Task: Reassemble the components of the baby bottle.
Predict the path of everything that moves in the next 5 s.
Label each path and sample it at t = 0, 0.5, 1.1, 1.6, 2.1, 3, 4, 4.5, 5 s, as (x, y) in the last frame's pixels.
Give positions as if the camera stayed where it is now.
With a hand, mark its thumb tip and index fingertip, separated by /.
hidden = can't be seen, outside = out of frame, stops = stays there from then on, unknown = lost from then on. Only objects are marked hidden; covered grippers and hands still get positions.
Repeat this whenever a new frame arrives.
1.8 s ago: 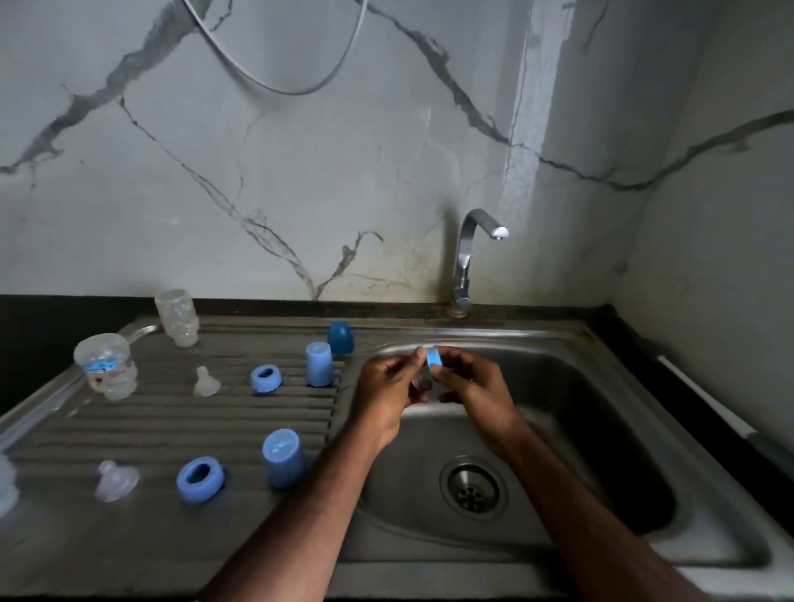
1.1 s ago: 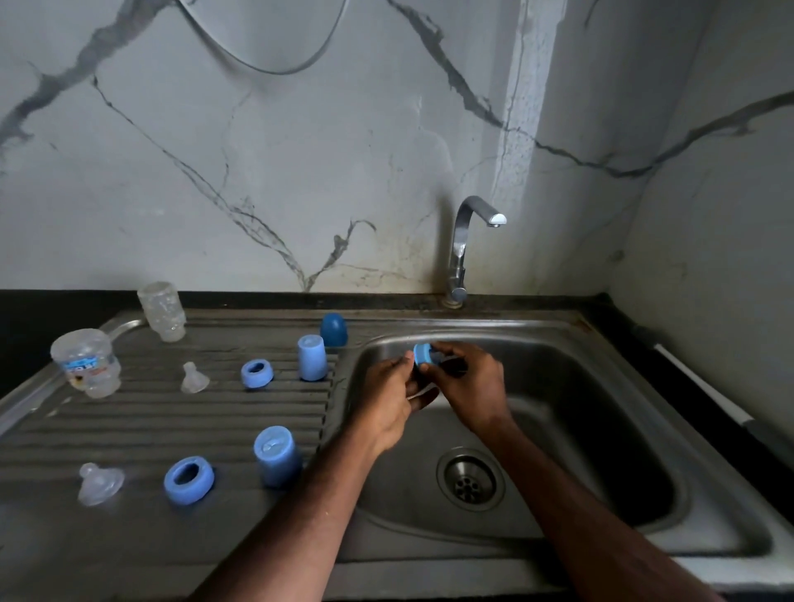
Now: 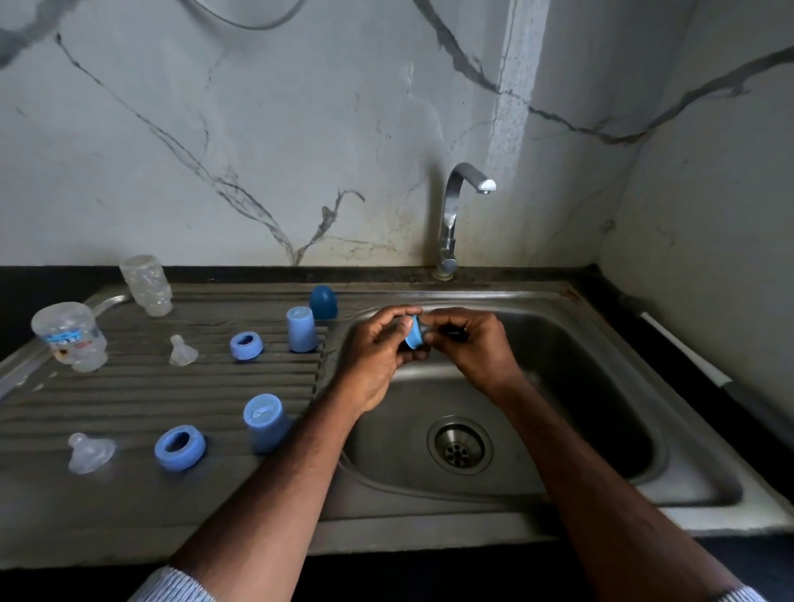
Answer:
bright blue collar ring: (413, 333) (417, 340) (417, 338) (408, 348) (401, 346) (246, 292) (391, 290) (451, 306) (447, 312)
clear silicone nipple: (426, 330) (428, 333) (431, 336) (426, 344) (421, 343) (267, 288) (411, 284) (470, 299) (467, 305)
small clear baby bottle: (148, 285) (148, 285) (148, 285) (148, 285) (148, 285) hidden (304, 216) (411, 317) (407, 325)
left hand: (412, 321)/(423, 313) (421, 324)/(427, 324) (424, 334)/(430, 324) (412, 313)/(422, 347) (405, 309)/(425, 346) (196, 266)/(181, 256) (315, 227)/(291, 211) (418, 331)/(414, 298) (408, 329)/(406, 308)
right hand: (428, 339)/(424, 320) (434, 335)/(432, 327) (438, 336)/(429, 324) (421, 351)/(415, 327) (422, 355)/(414, 326) (251, 304)/(260, 282) (395, 297)/(403, 276) (455, 310)/(453, 294) (454, 319)/(445, 299)

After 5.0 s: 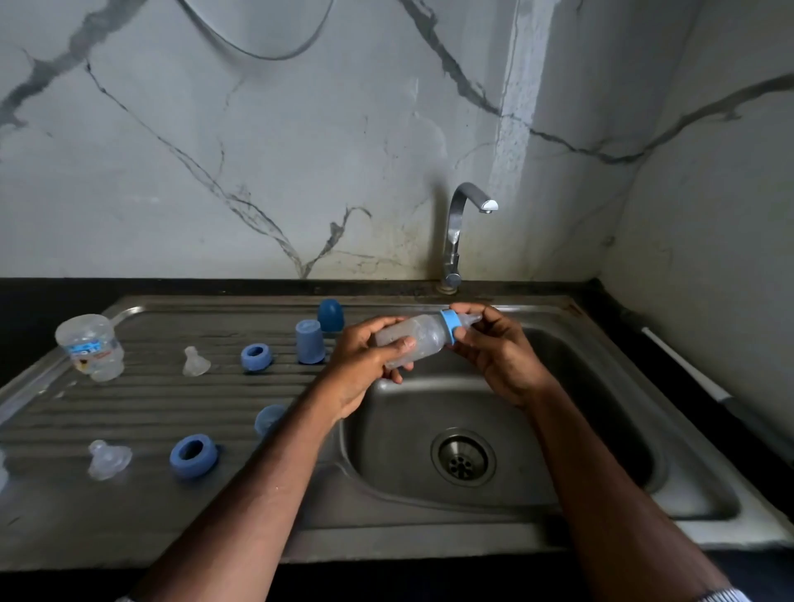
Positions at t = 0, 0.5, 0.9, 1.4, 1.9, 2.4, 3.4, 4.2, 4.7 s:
bright blue collar ring: (450, 326) (471, 321) (460, 321) (445, 321) (346, 261) (294, 288) (298, 283) (265, 255) (199, 277)
clear silicone nipple: (469, 320) (488, 315) (491, 317) (471, 300) (362, 251) (309, 279) hidden hidden hidden
small clear baby bottle: (412, 339) (434, 341) (434, 341) (413, 336) (307, 288) (259, 304) (266, 302) (247, 286) (200, 300)
dark blue dome cap: (330, 315) (330, 315) (330, 315) (330, 315) (330, 315) (325, 315) (312, 274) (268, 236) (195, 261)
left hand: (412, 343)/(411, 322) (434, 340)/(435, 333) (444, 353)/(427, 325) (424, 329)/(417, 326) (321, 291)/(317, 278) (273, 319)/(256, 288) (284, 314)/(268, 284) (262, 309)/(231, 280) (134, 306)/(129, 285)
right hand: (457, 334)/(448, 313) (487, 293)/(460, 290) (444, 298)/(443, 310) (431, 282)/(446, 294) (340, 264)/(329, 266) (342, 319)/(325, 287) (314, 270)/(325, 267) (255, 267)/(283, 225) (197, 293)/(203, 252)

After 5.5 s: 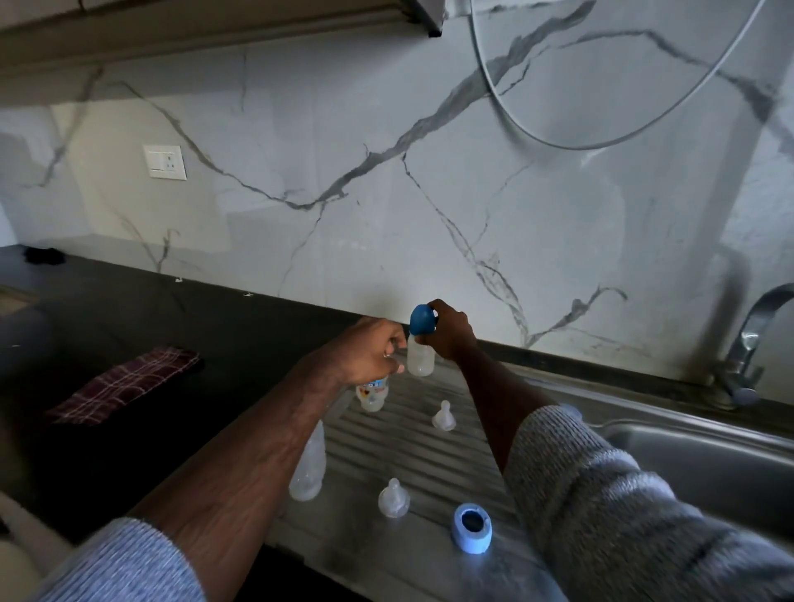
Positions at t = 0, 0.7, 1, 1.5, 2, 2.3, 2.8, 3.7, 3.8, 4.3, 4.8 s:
light blue collar ring: (501, 429) (501, 429) (495, 430) (600, 367) (726, 456) (696, 460) (705, 455) (715, 468) (714, 473) (726, 491) (724, 499)
clear silicone nipple: (444, 417) (444, 417) (455, 418) (552, 371) (714, 465) (746, 478) (754, 473) (771, 490) (770, 492) (793, 504) (780, 513)
left hand: (401, 364)/(405, 345) (450, 422)/(448, 382) (462, 418)/(458, 411) (559, 382)/(556, 369) (735, 478)/(717, 488) (713, 483)/(675, 425) (740, 484)/(715, 436) (762, 495)/(746, 457) (754, 499)/(753, 465) (755, 476)/(764, 490) (770, 510)/(767, 505)
right hand: (414, 341)/(428, 312) (492, 400)/(478, 386) (511, 437)/(488, 413) (607, 385)/(618, 364) (749, 479)/(756, 448) (720, 490)/(728, 455) (742, 490)/(738, 463) (764, 507)/(758, 472) (767, 501)/(758, 470) (778, 528)/(766, 476) (788, 509)/(766, 488)

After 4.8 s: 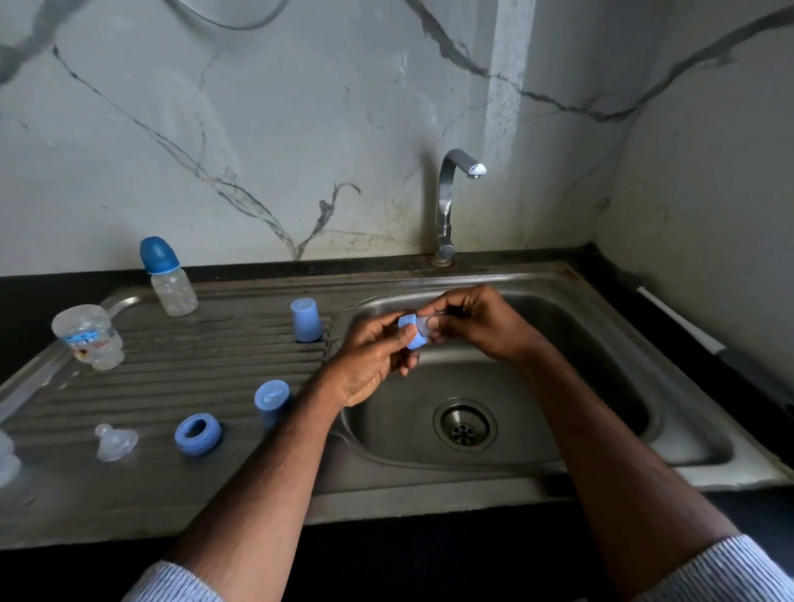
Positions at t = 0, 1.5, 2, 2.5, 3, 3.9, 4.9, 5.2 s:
light blue collar ring: (412, 331) (188, 309) (291, 280) (372, 295) (374, 289) (380, 270) (256, 279) (266, 285)
clear silicone nipple: (424, 326) (206, 297) (316, 275) (397, 294) (400, 284) (405, 257) (269, 265) (285, 271)
clear baby bottle with cartoon print: (89, 338) (102, 341) (229, 274) (324, 300) (332, 297) (356, 301) (242, 302) (247, 303)
light blue cylindrical cap: (306, 319) (306, 319) (306, 319) (306, 319) hidden hidden (298, 319) (327, 265)
left hand: (417, 327)/(426, 325) (119, 343)/(110, 296) (248, 286)/(204, 277) (335, 315)/(326, 286) (347, 311)/(341, 281) (353, 284)/(362, 303) (264, 311)/(244, 293) (265, 319)/(247, 290)
right hand: (432, 322)/(422, 313) (194, 324)/(201, 303) (293, 295)/(302, 275) (374, 311)/(378, 282) (375, 286)/(373, 287) (379, 260)/(365, 257) (300, 329)/(303, 294) (323, 267)/(341, 260)

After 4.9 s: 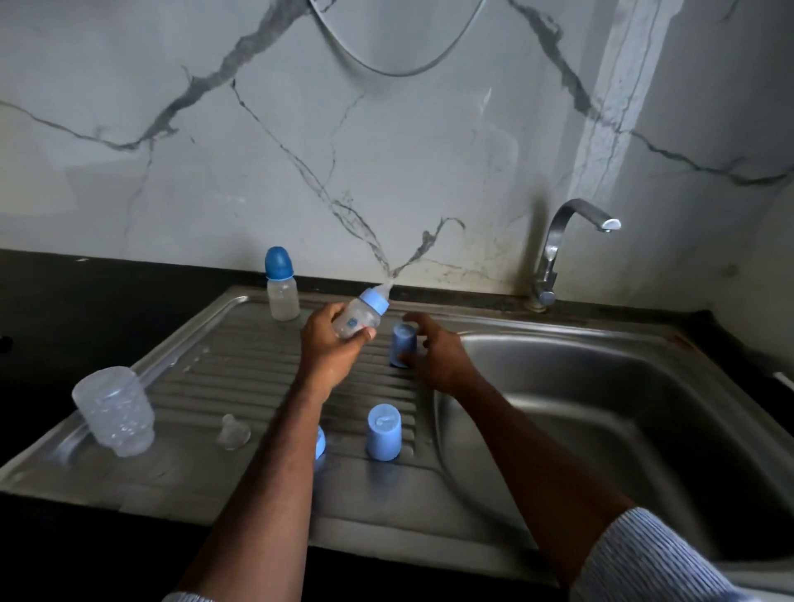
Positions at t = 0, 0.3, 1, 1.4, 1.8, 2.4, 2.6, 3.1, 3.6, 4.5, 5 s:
light blue collar ring: (373, 302) (381, 308) (379, 312) (365, 295) (335, 286) stops
clear baby bottle with cartoon print: (355, 320) (358, 322) (360, 325) (351, 319) (337, 309) stops
light blue cylindrical cap: (403, 345) (441, 297) (398, 300) (376, 278) (336, 269) stops
light blue collar ring: (319, 443) (319, 443) (319, 443) (319, 443) (319, 443) (319, 443) (319, 443) (319, 443) (300, 447) (473, 328) (523, 354)
clear silicone nipple: (232, 433) (232, 433) (232, 433) (232, 433) (232, 433) (232, 433) (232, 433) (232, 433) (306, 391) (434, 317) (503, 356)
left hand: (372, 332)/(357, 312) (372, 340)/(360, 309) (375, 341)/(362, 305) (379, 338)/(342, 292) (306, 336)/(298, 325) (292, 344)/(288, 333) (284, 345)/(281, 334) (267, 369)/(272, 372) (241, 436)/(257, 398) (430, 322)/(434, 303) (520, 370)/(498, 353)
right hand: (400, 354)/(407, 320) (434, 298)/(451, 294) (393, 303)/(405, 292) (362, 305)/(387, 260) (332, 299)/(349, 275) (328, 294)/(347, 275) (324, 295)/(347, 279) (321, 337)/(320, 337) (306, 466)/(282, 425) (463, 343)/(473, 318) (518, 367)/(519, 344)

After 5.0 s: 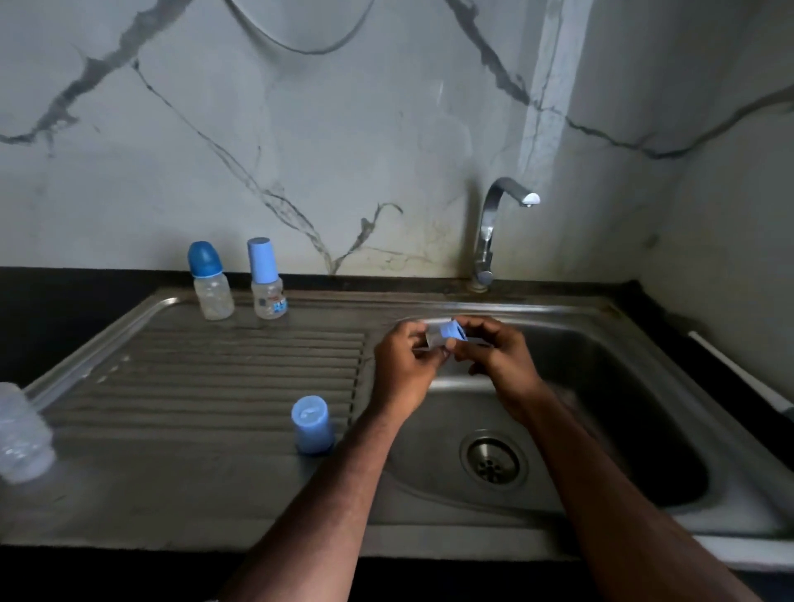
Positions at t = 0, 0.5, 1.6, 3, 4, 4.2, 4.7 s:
light blue collar ring: (453, 333) (441, 343) (438, 346) (438, 347) (230, 344) (173, 365) (189, 347)
clear silicone nipple: (434, 336) (453, 342) (454, 345) (453, 346) (222, 345) (158, 371) (181, 339)
large frosted baby bottle: (21, 433) (21, 433) (21, 433) (21, 433) (21, 433) (21, 433) (106, 353)
left hand: (452, 349)/(431, 334) (438, 345)/(455, 341) (437, 333)/(450, 336) (439, 335)/(453, 342) (170, 343)/(159, 333) (87, 392)/(47, 359) (97, 347)/(55, 357)
right hand: (450, 346)/(450, 323) (436, 361)/(447, 325) (454, 346)/(453, 328) (457, 346)/(453, 340) (209, 362)/(211, 340) (142, 389)/(146, 372) (165, 357)/(176, 348)

